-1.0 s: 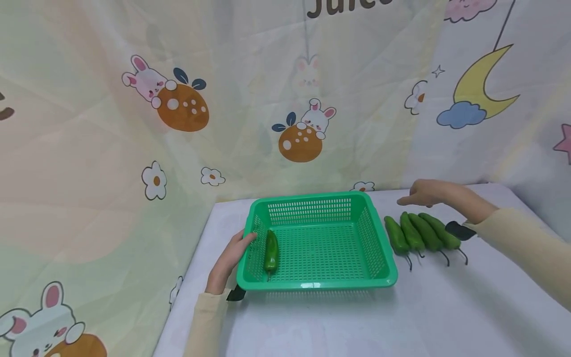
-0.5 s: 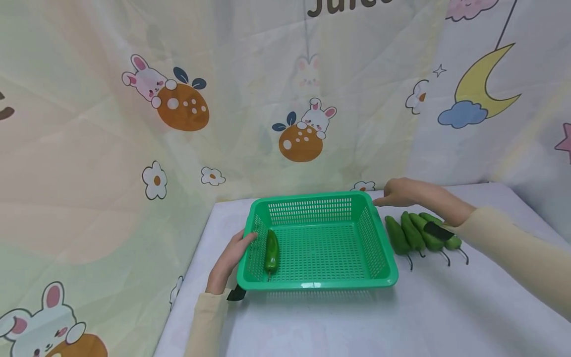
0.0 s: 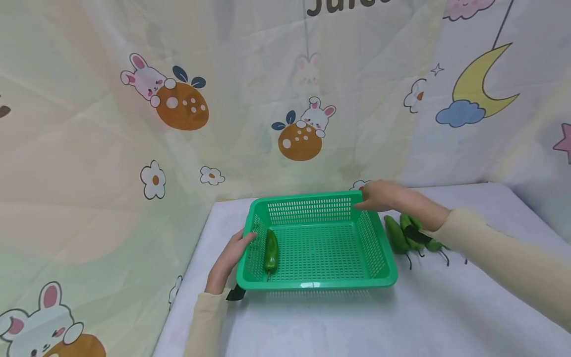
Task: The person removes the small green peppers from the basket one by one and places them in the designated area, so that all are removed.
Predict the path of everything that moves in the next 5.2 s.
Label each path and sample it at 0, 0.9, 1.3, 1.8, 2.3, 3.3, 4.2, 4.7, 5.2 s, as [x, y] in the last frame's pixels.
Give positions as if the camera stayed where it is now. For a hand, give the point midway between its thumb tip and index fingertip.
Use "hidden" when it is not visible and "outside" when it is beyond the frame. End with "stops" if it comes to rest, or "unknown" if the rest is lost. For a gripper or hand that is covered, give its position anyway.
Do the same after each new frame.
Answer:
small green pepper: [270, 252] [270, 252] [270, 252] [270, 252] [270, 252] [270, 251] [273, 246] [281, 237] [290, 236]
right hand: [367, 209] [334, 225] [318, 235] [291, 243] [280, 251] [273, 251] [275, 246] [282, 236] [290, 237]

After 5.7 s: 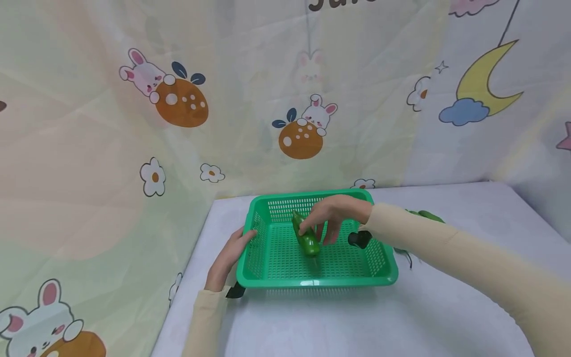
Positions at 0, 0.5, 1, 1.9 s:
small green pepper: [305, 235] [325, 228] [342, 217] hidden
right hand: [307, 236] [327, 229] [349, 216] unknown

